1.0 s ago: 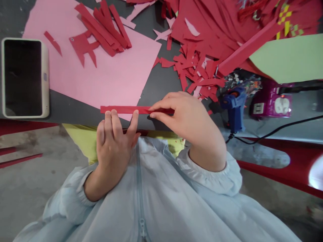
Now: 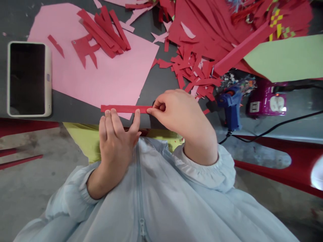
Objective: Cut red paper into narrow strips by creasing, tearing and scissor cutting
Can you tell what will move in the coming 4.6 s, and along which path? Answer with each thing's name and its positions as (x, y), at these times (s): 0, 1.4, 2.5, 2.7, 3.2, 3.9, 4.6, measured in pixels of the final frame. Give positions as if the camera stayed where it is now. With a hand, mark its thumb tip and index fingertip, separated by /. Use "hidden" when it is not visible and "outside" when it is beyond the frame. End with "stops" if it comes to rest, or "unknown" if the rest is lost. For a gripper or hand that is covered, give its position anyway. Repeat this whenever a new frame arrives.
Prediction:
folded red paper strip: (135, 109) (134, 110) (137, 108) (137, 108) (138, 108) (139, 108) (142, 109)
left hand: (141, 133)/(142, 111) (142, 131)/(140, 113) (142, 130)/(149, 112) (142, 129)/(147, 113) (146, 131)/(157, 113) (148, 131)/(152, 113) (146, 130)/(159, 114)
right hand: (149, 108)/(154, 113) (148, 108)/(154, 114) (160, 106)/(164, 113) (161, 106)/(164, 112) (161, 106)/(164, 112) (162, 111)/(165, 117) (173, 111)/(175, 119)

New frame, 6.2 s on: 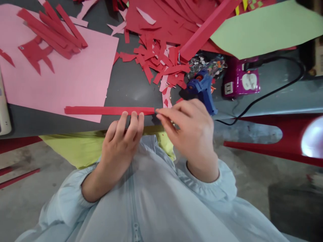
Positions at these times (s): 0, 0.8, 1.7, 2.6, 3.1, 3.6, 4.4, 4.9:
left hand: (136, 134)/(146, 115) (138, 132)/(147, 115) (139, 133)/(144, 113) (110, 136)/(98, 116) (85, 135)/(72, 115) (97, 134)/(88, 113) (138, 137)/(125, 112) (144, 135)/(142, 113)
right hand: (162, 115)/(155, 114) (159, 122)/(151, 115) (158, 128)/(152, 115) (158, 131)/(152, 118) (155, 132)/(152, 120) (155, 132)/(152, 119) (156, 130)/(151, 116) (154, 130)/(149, 116)

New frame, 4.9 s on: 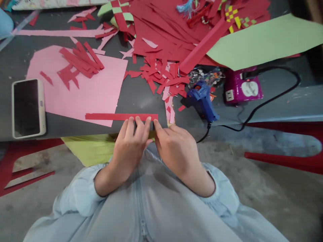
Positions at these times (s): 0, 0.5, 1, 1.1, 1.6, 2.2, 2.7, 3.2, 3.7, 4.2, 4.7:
folded red paper strip: (122, 117) (122, 116) (122, 117) (122, 117) (123, 117) (124, 118) (124, 119) (123, 121) (95, 80) (115, 94) (117, 88)
left hand: (150, 139)/(148, 118) (152, 138)/(155, 119) (152, 136)/(152, 118) (152, 137)/(150, 118) (139, 136)/(136, 119) (111, 135)/(106, 118) (100, 131)/(96, 115) (96, 123)/(100, 123) (84, 72)/(76, 68) (103, 64)/(104, 51) (104, 54)/(97, 65)
right hand: (159, 133)/(155, 122) (164, 134)/(159, 129) (159, 132)/(156, 123) (160, 132)/(156, 123) (159, 137)/(154, 122) (160, 137)/(155, 122) (158, 134)/(154, 122) (151, 122)/(151, 123) (105, 97)/(114, 97) (92, 64)/(105, 83) (98, 71)/(108, 72)

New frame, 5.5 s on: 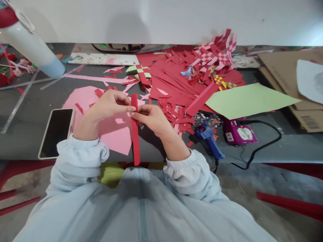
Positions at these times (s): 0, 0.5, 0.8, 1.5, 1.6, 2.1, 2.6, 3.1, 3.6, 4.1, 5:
folded red paper strip: (135, 130) (141, 134) (139, 138) (118, 139) (115, 138) (113, 136) (106, 134) (97, 128) (98, 122) (100, 129) (112, 141)
left hand: (136, 110)/(129, 112) (132, 102)/(127, 105) (124, 109)/(120, 113) (99, 106)/(92, 110) (96, 104)/(90, 107) (92, 102)/(89, 104) (81, 100)/(80, 104) (83, 112)/(91, 126) (111, 138)/(105, 147) (113, 135)/(101, 143) (84, 104)/(87, 115)
right hand: (125, 115)/(133, 117) (126, 117)/(134, 120) (123, 128)/(130, 129) (114, 165)/(127, 161) (114, 171)/(127, 167) (113, 174)/(126, 168) (110, 172)/(122, 165) (96, 162)/(108, 154) (94, 151)/(108, 155) (100, 159)/(113, 165) (115, 177)/(127, 176)

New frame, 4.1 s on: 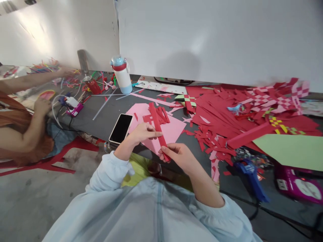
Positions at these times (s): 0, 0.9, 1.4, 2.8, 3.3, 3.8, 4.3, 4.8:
folded red paper strip: (158, 130) (163, 139) (171, 133) (155, 128) (147, 125) (171, 132) (177, 130) (183, 135)
scissors with red and yellow handles: hidden hidden (78, 66) (101, 109) (100, 109) (115, 106) (223, 165) (303, 215)
left hand: (167, 135)/(155, 139) (153, 112)/(148, 119) (180, 145)/(169, 148) (98, 115)/(95, 113) (96, 117)/(94, 113) (104, 119)/(105, 116) (181, 161)/(178, 158) (201, 177)/(205, 173)
right hand: (159, 146)/(160, 156) (171, 158)/(170, 166) (169, 149)/(170, 157) (152, 145)/(152, 149) (142, 142)/(144, 146) (166, 141)/(168, 149) (191, 160)/(184, 159) (216, 176)/(210, 173)

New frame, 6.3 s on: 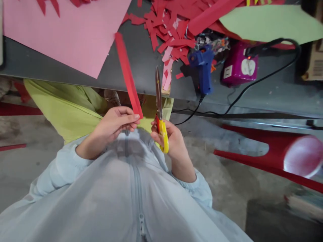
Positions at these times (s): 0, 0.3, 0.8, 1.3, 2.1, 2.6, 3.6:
folded red paper strip: (128, 75) (134, 94) (130, 106) (130, 117) (130, 101) (118, 92) (113, 82)
scissors with red and yellow handles: (160, 116) (163, 114) (160, 123) (165, 129) (162, 116) (152, 112) (150, 146)
left hand: (143, 117)/(135, 119) (155, 134)/(146, 134) (145, 119)/(137, 125) (117, 91)/(113, 100) (91, 74)/(95, 88) (137, 126)/(130, 131) (136, 115)/(133, 122)
right hand: (147, 136)/(152, 127) (146, 137)/(154, 126) (146, 144)/(154, 136) (151, 151)/(156, 140) (145, 138)/(151, 127) (137, 134)/(143, 124) (157, 170)/(145, 157)

